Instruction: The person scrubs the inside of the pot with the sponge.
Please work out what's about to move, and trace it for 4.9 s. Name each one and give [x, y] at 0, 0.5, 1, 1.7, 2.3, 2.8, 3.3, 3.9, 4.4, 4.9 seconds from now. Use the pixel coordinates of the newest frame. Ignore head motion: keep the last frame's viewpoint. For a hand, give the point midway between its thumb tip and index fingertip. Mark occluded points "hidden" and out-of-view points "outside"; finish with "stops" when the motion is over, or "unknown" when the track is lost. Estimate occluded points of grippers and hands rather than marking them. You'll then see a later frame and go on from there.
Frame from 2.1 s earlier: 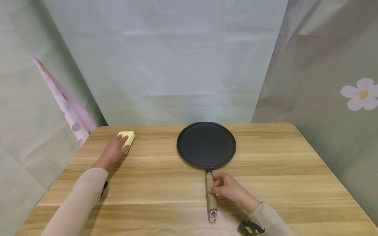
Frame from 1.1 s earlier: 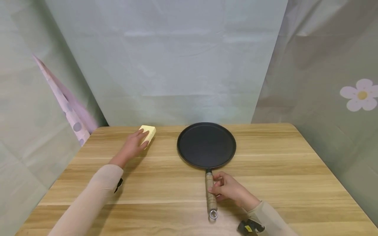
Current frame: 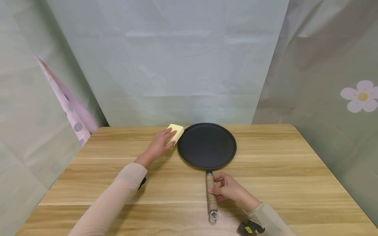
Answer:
yellow sponge: [172, 134] [183, 135] [191, 138] [196, 143] [199, 147] [201, 149] [203, 151] [206, 152] [210, 153] [214, 154]
left hand: [169, 136] [179, 138] [188, 141] [193, 145] [195, 151] [197, 154] [199, 156] [201, 158] [205, 160] [210, 160]

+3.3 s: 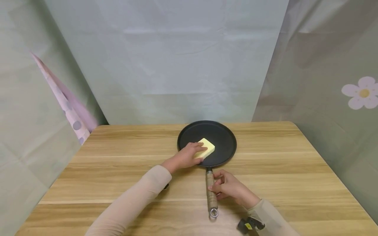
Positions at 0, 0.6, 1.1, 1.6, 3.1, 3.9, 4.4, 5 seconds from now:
yellow sponge: [203, 149] [206, 150] [210, 151] [214, 152] [225, 147] [224, 140] [222, 136] [220, 133]
left hand: [199, 155] [201, 156] [205, 158] [210, 158] [220, 151] [221, 143] [220, 139] [217, 135]

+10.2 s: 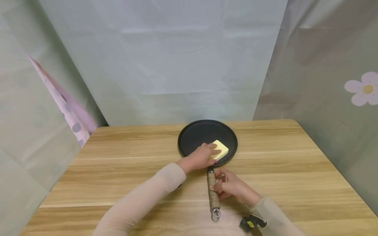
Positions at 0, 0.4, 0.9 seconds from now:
yellow sponge: [217, 151] [220, 149] [223, 145]
left hand: [213, 157] [217, 155] [220, 149]

